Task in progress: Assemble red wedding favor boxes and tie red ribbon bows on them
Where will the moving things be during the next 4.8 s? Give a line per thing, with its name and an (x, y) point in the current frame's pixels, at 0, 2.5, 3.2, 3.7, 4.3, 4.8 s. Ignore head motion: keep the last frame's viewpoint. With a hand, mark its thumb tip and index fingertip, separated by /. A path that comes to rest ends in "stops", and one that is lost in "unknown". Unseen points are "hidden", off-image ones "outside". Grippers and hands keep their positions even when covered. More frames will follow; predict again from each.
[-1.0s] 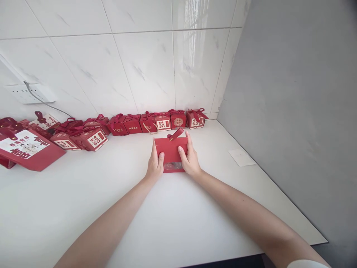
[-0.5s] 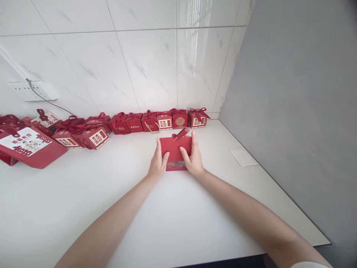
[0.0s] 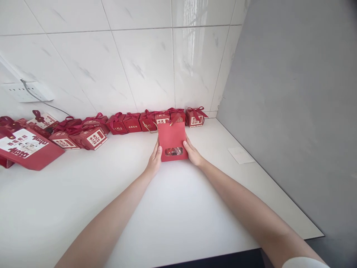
right hand: (183, 142)/(185, 130) (186, 144)/(183, 147) (176, 150)/(177, 136) (180, 155)/(178, 136) unknown

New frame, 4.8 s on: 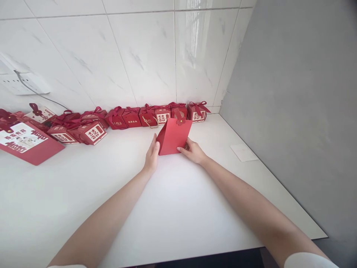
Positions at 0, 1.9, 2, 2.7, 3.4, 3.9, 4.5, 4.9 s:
red favor box with clear window: (173, 136) (169, 139) (169, 138) (169, 131) (168, 137) (167, 139) (172, 139) (175, 140)
right hand: (178, 147)/(179, 140) (173, 157)/(174, 134) (174, 156)/(175, 134) (183, 141)/(180, 135) (179, 146)/(179, 143) (176, 150)/(180, 142) (176, 150)/(180, 132) (175, 150)/(173, 139)

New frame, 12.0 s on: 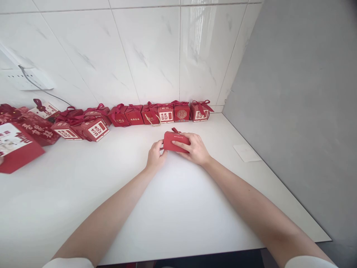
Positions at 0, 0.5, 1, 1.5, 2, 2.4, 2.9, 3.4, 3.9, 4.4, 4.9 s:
red favor box with clear window: (177, 142) (177, 142) (177, 142) (177, 142) (177, 141) (171, 136) (177, 144) (181, 153) (174, 146) (182, 146) (183, 146)
left hand: (166, 150)/(168, 141) (166, 150)/(167, 141) (166, 150)/(167, 142) (166, 150)/(168, 142) (163, 146)/(167, 141) (163, 141)/(166, 137) (176, 153)/(171, 140) (181, 161)/(176, 146) (179, 155)/(160, 131) (179, 155)/(172, 143) (170, 145)/(170, 138)

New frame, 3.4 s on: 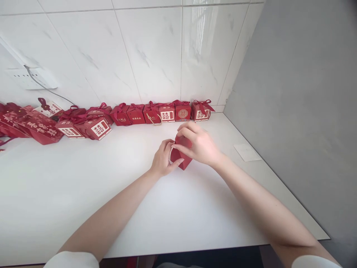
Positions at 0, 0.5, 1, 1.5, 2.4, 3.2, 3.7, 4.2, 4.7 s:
red favor box with clear window: (182, 151) (175, 144) (183, 145) (184, 144) (187, 143) (187, 142) (178, 137) stops
left hand: (182, 160)/(178, 144) (180, 154)/(162, 130) (180, 153)/(174, 142) (172, 144)/(172, 136) (178, 151)/(173, 152) (176, 148)/(175, 140) (165, 140)/(164, 141) (168, 140)/(171, 137) (168, 141)/(172, 140)
right hand: (175, 143)/(179, 140) (190, 138)/(184, 137) (203, 128)/(199, 127) (198, 137)/(198, 136) (201, 126)/(200, 124) (201, 128)/(199, 128) (191, 135)/(184, 134) (189, 138)/(183, 139) (191, 135)/(185, 137)

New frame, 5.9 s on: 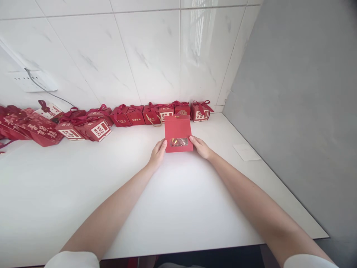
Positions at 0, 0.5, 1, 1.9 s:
left hand: (167, 141)/(170, 138) (167, 141)/(170, 138) (167, 141)/(170, 137) (162, 141)/(161, 136)
right hand: (190, 136)/(183, 140) (190, 136)/(183, 140) (190, 136)/(183, 140) (185, 147)/(185, 146)

